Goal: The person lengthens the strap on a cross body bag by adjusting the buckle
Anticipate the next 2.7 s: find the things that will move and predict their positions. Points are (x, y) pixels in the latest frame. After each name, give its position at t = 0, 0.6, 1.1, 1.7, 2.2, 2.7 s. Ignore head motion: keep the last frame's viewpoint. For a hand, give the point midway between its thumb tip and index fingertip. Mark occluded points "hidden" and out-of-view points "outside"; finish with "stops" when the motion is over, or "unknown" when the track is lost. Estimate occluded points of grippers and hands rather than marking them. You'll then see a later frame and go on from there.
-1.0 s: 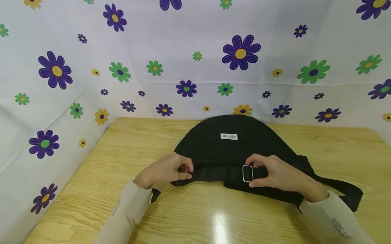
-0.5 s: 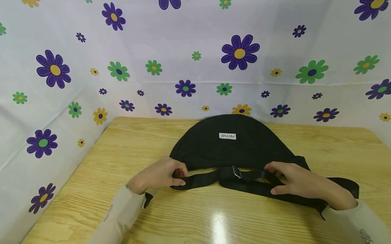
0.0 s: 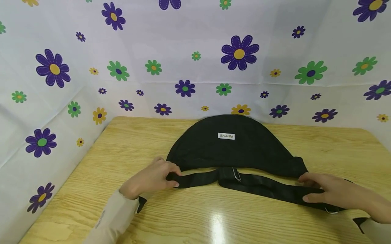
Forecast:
left hand: (182, 179) (176, 176) (171, 175) (169, 176) (167, 174) unknown
right hand: (298, 186) (318, 174) (332, 176) (331, 171) unknown

